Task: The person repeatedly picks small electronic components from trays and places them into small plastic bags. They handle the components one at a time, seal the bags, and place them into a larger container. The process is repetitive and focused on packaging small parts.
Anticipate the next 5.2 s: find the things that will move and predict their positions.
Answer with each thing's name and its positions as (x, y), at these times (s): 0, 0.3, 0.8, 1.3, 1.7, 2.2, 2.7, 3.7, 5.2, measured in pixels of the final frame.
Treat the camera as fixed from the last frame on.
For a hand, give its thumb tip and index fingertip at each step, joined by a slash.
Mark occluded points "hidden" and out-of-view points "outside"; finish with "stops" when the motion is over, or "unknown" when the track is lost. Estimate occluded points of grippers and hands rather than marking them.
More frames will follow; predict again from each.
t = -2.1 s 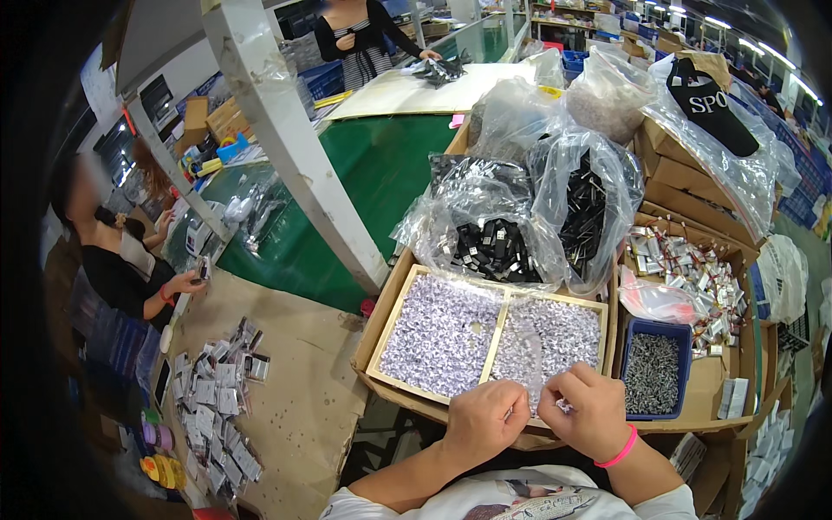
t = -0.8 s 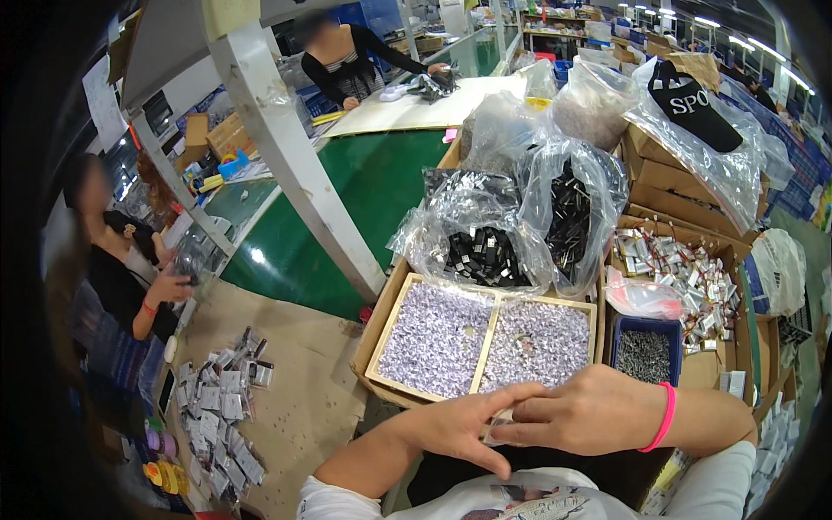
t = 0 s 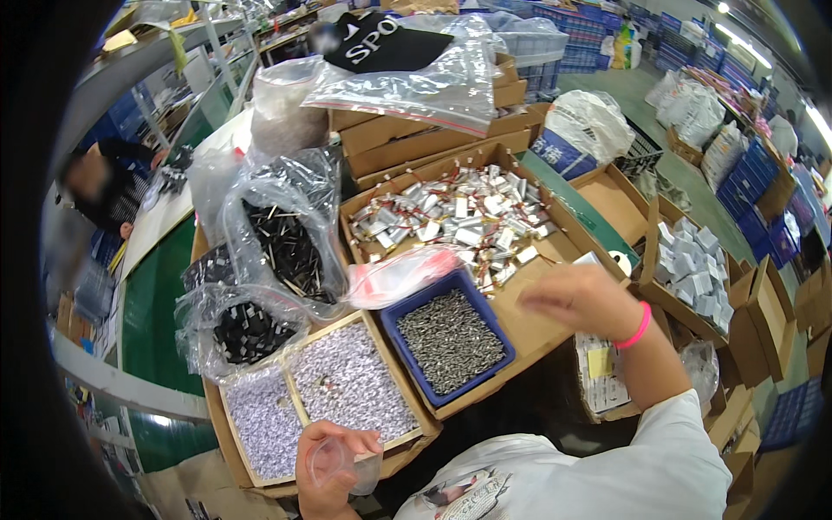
clear zip bag: (348, 465) (359, 461) (364, 459) (352, 456) (350, 441) (354, 460) (349, 449) (303, 446) (324, 419)
folded paper leaflet: hidden (580, 277) (590, 277) (592, 252) (336, 390) (322, 445) (341, 438) (313, 446) (330, 419)
left hand: (356, 473)/(342, 423) (364, 476)/(347, 421) (383, 469)/(357, 424) (380, 460)/(354, 413) (384, 457)/(352, 393) (362, 449)/(348, 400) (366, 442)/(353, 385) (301, 431)/(294, 405) (349, 413)/(340, 386)
right hand: (535, 309)/(529, 300) (565, 253)/(562, 250) (592, 266)/(584, 261) (605, 242)/(597, 229) (360, 365)/(347, 347) (322, 425)/(307, 423) (353, 426)/(327, 427) (569, 244)/(563, 238) (501, 285)/(505, 266)

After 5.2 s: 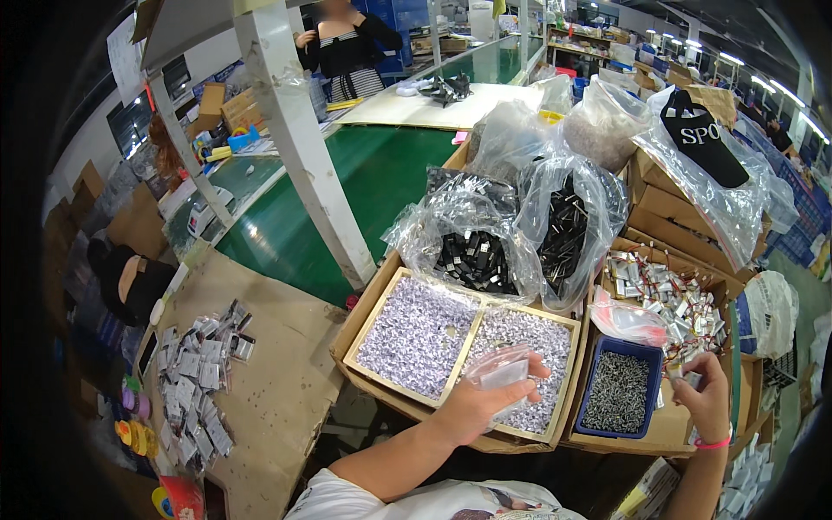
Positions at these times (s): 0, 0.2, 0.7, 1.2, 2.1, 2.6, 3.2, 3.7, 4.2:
clear zip bag: (499, 373) (516, 384) (465, 372) (463, 369) (504, 372) (494, 390) (506, 391) (500, 386) (496, 372)
folded paper leaflet: (503, 377) (521, 387) (476, 387) (477, 391) (501, 374) (496, 395) (506, 395) (501, 386) (497, 377)
silver battery with red wires: (689, 380) (603, 380) (490, 359) (498, 367) (521, 370) (509, 347) (512, 374) (493, 371) (492, 354)
silver battery with red wires: (693, 382) (608, 384) (543, 355) (531, 343) (533, 369) (534, 342) (522, 372) (502, 369) (504, 355)
left hand: (529, 385)/(536, 361) (551, 396)/(555, 372) (485, 358)/(486, 349) (489, 366)/(491, 352) (517, 383)/(514, 346) (473, 374)/(533, 357) (529, 415)/(537, 373) (519, 380)/(527, 356) (522, 387)/(520, 336)
right hand: (675, 382)/(686, 371) (585, 392)/(594, 373) (539, 357)/(526, 336) (536, 336)/(521, 334) (528, 390)/(528, 373) (521, 366)/(517, 342) (535, 376)/(516, 352) (522, 372)/(515, 357) (523, 365)/(517, 355)

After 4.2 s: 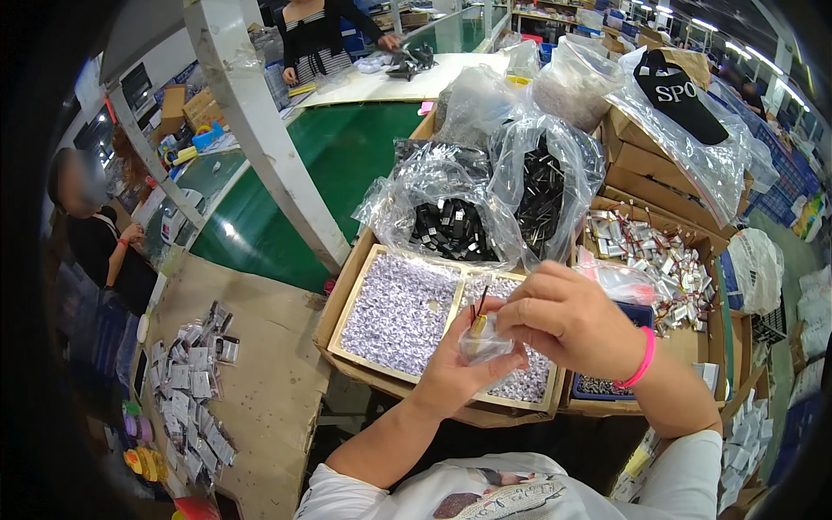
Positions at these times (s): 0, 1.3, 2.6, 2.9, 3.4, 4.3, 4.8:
clear zip bag: (485, 344) (414, 347) (440, 343) (434, 341) (439, 343) (443, 328) (445, 325)
folded paper leaflet: (486, 350) (425, 359) (445, 351) hidden hidden hidden (457, 341)
black USB charger: hidden (453, 213) (439, 320) (432, 325) (438, 335) (437, 335) (455, 334)
left hand: (514, 358)/(505, 305) (433, 361)/(441, 342) (464, 356)/(468, 337) (456, 347)/(462, 334) (453, 343)/(464, 333) (460, 336)/(462, 317) (472, 347)/(483, 328)
right hand: (512, 335)/(505, 325) (457, 244)/(459, 238) (453, 333)/(445, 316) (449, 337)/(435, 315) (461, 341)/(453, 320) (473, 329)/(478, 319) (456, 316)/(455, 305)

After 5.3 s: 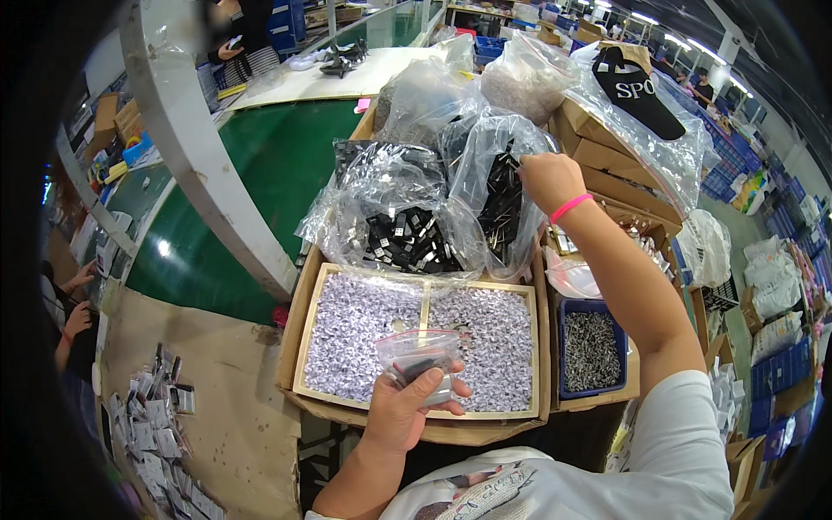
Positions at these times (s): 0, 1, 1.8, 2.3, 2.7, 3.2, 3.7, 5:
clear zip bag: (419, 363) (482, 377) (413, 379) (396, 377) (326, 372) (313, 376) (384, 369) (486, 372)
folded paper leaflet: (432, 380) (485, 396) (434, 399) (414, 397) (352, 390) (339, 394) hidden (498, 393)
black USB charger: (421, 367) (470, 386) (419, 382) (400, 381) (333, 374) (318, 380) (379, 378) (486, 381)
small black screwdriver: (519, 161) (498, 347) (413, 371) (396, 372) (324, 367) (311, 373) hidden hidden
left hand: (434, 370)/(442, 352) (479, 381)/(498, 367) (434, 386)/(443, 360) (415, 384)/(422, 366) (345, 375)/(344, 350) (334, 377)/(325, 346) (401, 376)/(401, 355) (504, 381)/(507, 362)
right hand: (528, 172)/(529, 177) (518, 313)/(502, 294) (515, 337)/(506, 323) (492, 352)/(488, 341) (445, 348)/(439, 346) (397, 332)/(396, 329) (409, 345)/(398, 335) (600, 349)/(598, 342)

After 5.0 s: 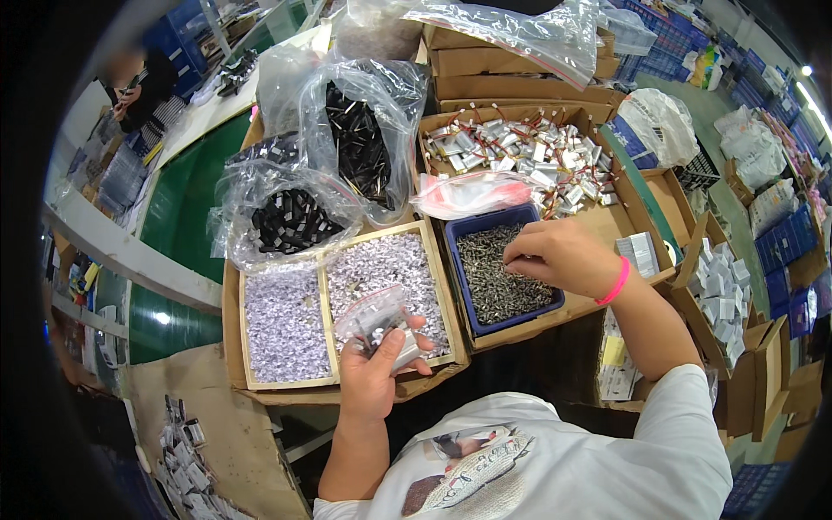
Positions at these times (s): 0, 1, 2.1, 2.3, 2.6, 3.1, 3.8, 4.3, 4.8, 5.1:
clear zip bag: (378, 326) (386, 335) (392, 344) (388, 349) (388, 351) (387, 360) (272, 407) hidden hidden hidden
left hand: (398, 331)/(402, 310) (415, 347)/(415, 310) (401, 340)/(392, 329) (406, 339)/(397, 328) (408, 338)/(399, 331) (357, 359)/(352, 349) (250, 415)/(251, 409) (197, 428)/(191, 419) (352, 348)/(354, 334) (369, 353)/(372, 339)
right hand: (515, 267)/(513, 260) (420, 301)/(412, 285) (416, 324)/(416, 315) (412, 334)/(412, 322) (413, 335)/(413, 326) (408, 341)/(408, 334) (341, 378)/(344, 370) (428, 327)/(430, 319) (467, 204)/(467, 200) (470, 204)/(474, 202)

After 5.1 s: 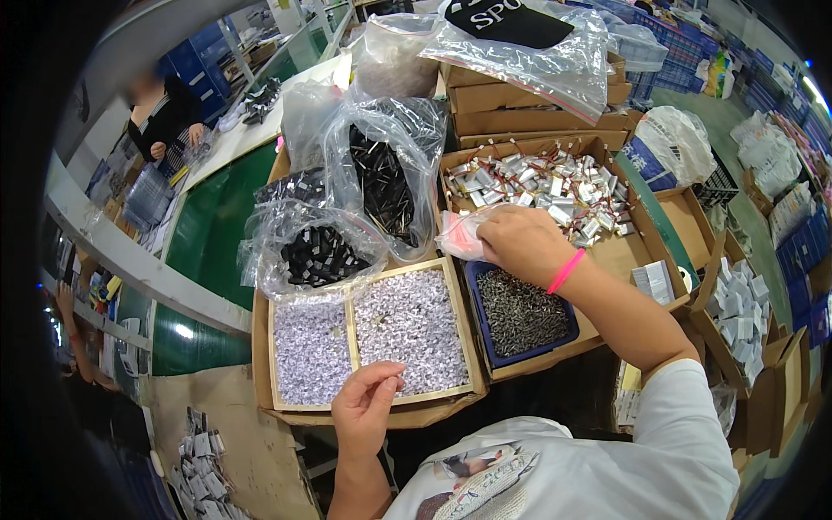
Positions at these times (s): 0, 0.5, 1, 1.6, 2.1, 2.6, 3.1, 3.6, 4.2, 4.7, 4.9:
clear zip bag: hidden (478, 230) (481, 226) (474, 303) (401, 382) (385, 344) (391, 334) (405, 330) (406, 346) (419, 375) (419, 400)
left hand: (392, 381)/(395, 369) (403, 377)/(407, 365) (502, 277)/(498, 242) (424, 287)/(433, 256) (385, 380)/(382, 374) (405, 375)/(401, 366) (402, 371)/(403, 362) (408, 362)/(409, 361) (418, 368)/(415, 367) (411, 390)/(408, 394) (408, 403)/(409, 392)
right hand: (489, 241)/(493, 238) (497, 236)/(504, 232) (503, 218)/(510, 215) (508, 301)/(504, 293) (417, 376)/(413, 368) (410, 376)/(412, 368) (408, 369)/(412, 360) (416, 365)/(416, 358) (428, 355)/(433, 349) (452, 404)/(453, 395) (450, 412)/(448, 404)

